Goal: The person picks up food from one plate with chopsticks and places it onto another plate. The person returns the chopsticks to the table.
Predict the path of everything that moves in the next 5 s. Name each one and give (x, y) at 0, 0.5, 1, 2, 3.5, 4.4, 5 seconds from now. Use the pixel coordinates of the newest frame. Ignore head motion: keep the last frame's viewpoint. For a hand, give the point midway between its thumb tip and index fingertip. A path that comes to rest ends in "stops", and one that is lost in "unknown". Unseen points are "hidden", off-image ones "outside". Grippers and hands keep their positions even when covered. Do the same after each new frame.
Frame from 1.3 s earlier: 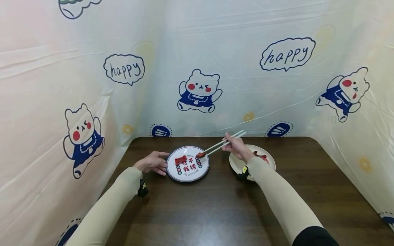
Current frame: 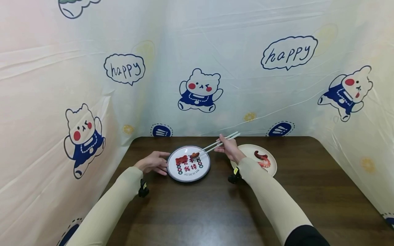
pair of pale chopsticks: (217, 145) (216, 145) (215, 145) (214, 144) (214, 143) (221, 139) (224, 138)
right hand: (213, 138) (212, 138) (211, 138) (211, 137) (210, 136) (217, 131) (220, 129)

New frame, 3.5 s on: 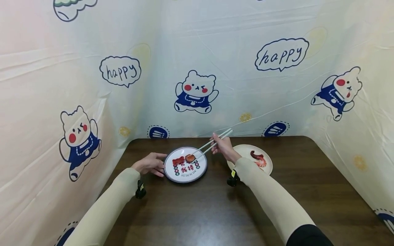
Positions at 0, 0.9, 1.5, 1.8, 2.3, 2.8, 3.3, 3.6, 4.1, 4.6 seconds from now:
pair of pale chopsticks: (211, 143) (218, 140) (220, 138) (222, 137) (224, 138) (226, 138) (228, 137) (230, 137) (231, 138) (235, 138)
right hand: (206, 137) (213, 132) (216, 130) (218, 130) (220, 130) (221, 130) (224, 130) (226, 130) (227, 130) (231, 130)

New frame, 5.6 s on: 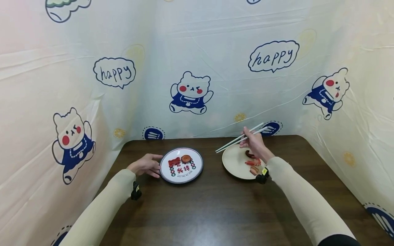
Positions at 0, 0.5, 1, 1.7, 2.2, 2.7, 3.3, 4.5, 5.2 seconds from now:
pair of pale chopsticks: (241, 138) (245, 139) (249, 140) (254, 142) (260, 146) (265, 149) (271, 150) (283, 150) (279, 152)
right hand: (237, 131) (241, 132) (245, 133) (250, 134) (256, 138) (261, 141) (265, 142) (275, 144) (270, 145)

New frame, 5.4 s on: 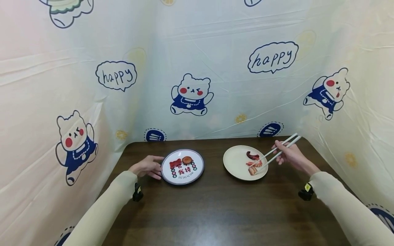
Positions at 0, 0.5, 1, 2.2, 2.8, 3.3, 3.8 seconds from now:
pair of pale chopsticks: (278, 152) (274, 150) (273, 151) (272, 151) (272, 149) (271, 145) (271, 142)
striped pork belly piece: (252, 170) (250, 169) (250, 169) (248, 169) (246, 166) (245, 158) (246, 150)
right hand: (268, 146) (266, 144) (265, 145) (265, 146) (267, 143) (267, 139) (269, 136)

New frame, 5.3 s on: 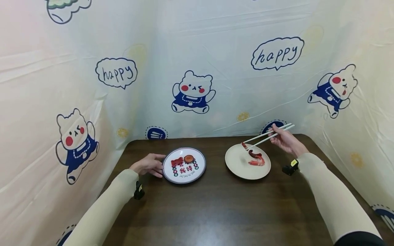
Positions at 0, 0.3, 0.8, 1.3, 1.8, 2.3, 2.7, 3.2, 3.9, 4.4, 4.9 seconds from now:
pair of pale chopsticks: (268, 135) (266, 135) (263, 135) (259, 136) (256, 135) (252, 137) (251, 137) (247, 137) (240, 138) (236, 139) (234, 139)
striped pork belly piece: (245, 146) (242, 147) (240, 146) (236, 147) (233, 147) (230, 148) (229, 149) (225, 149) (218, 149) (214, 151) (212, 151)
right hand: (267, 128) (264, 128) (261, 128) (257, 129) (254, 129) (250, 130) (248, 130) (245, 130) (238, 131) (234, 132) (231, 131)

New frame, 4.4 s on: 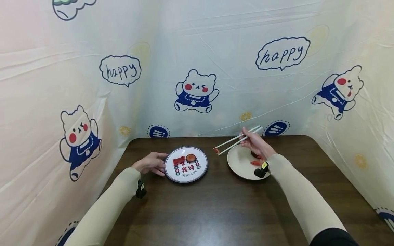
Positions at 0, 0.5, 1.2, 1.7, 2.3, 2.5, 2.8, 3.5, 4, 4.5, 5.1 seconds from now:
pair of pale chopsticks: (239, 139) (237, 139) (228, 141) (224, 142) (218, 144) (216, 144) (213, 145) (208, 148) (204, 149) (201, 151) (199, 151)
striped pork belly piece: (217, 151) (215, 151) (207, 154) (203, 157) (197, 159) (195, 159) (192, 159) (187, 163) (184, 166) (182, 167) (180, 168)
right hand: (237, 131) (234, 131) (225, 132) (220, 134) (214, 136) (212, 137) (209, 138) (203, 140) (200, 142) (196, 143) (194, 143)

